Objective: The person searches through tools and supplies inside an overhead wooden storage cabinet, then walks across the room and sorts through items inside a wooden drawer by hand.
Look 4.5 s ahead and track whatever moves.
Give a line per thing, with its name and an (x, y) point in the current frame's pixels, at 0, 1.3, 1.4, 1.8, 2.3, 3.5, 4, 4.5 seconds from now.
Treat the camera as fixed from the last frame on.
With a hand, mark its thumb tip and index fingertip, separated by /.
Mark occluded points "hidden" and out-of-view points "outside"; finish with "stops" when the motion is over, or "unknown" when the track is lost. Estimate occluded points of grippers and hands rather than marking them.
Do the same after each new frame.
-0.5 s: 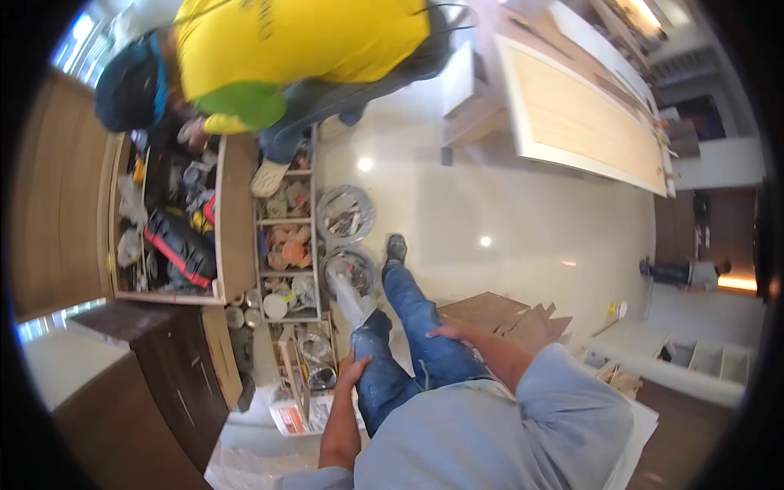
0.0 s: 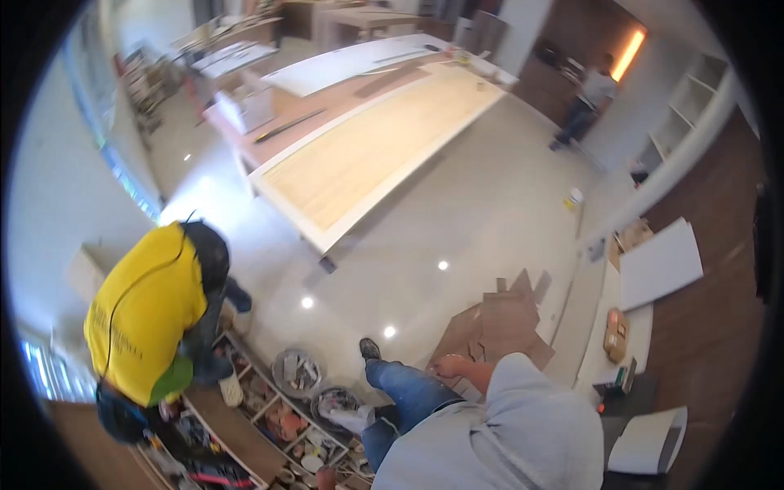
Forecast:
left hand: (332, 460)/(328, 457) (404, 253)/(400, 253) (416, 244)/(414, 244) (434, 216)/(432, 218) (410, 218)/(408, 220) (409, 224)/(409, 226) (432, 259)/(432, 262) (450, 388)/(453, 387)
right hand: (435, 376)/(433, 367) (484, 379)/(491, 382) (476, 383)/(480, 386) (445, 353)/(447, 360) (451, 342)/(457, 343) (444, 347)/(444, 357) (375, 414)/(374, 423) (301, 474)/(297, 475)

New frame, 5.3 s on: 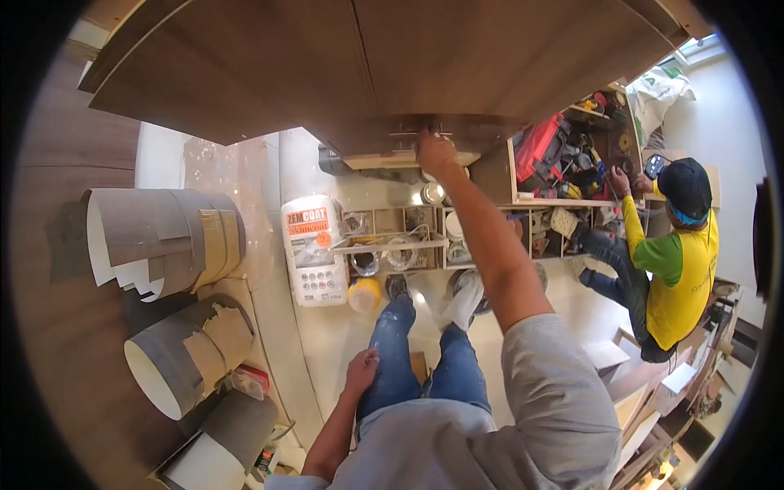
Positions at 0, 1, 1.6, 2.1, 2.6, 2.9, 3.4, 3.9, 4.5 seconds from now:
dark wooden drawer: (420, 132) (421, 194) (424, 208) (429, 213) (433, 203) (434, 202) (436, 204) (430, 201) (429, 198)
red plastic bag: hidden (475, 130) (475, 130) (475, 130) (475, 130) (475, 130) (485, 140) (479, 157) (493, 162)
clear plastic bag with gray contents: hidden (382, 116) (382, 116) (364, 115) (400, 126) (402, 133) stops
left hand: (377, 358)/(375, 349) (371, 256)/(373, 234) (392, 164)/(379, 147) (359, 112)/(355, 100) (388, 143)/(377, 114) (485, 155)/(487, 120) (473, 160)/(481, 142) (457, 180)/(476, 172) (462, 223)/(474, 211)
right hand: (423, 149)/(425, 136) (424, 258)/(422, 250) (423, 261)/(421, 252) (417, 259)/(422, 256) (417, 261)/(418, 259) (421, 262)/(418, 258) (420, 260)/(417, 259) (419, 264)/(416, 257) (424, 249)/(423, 246)

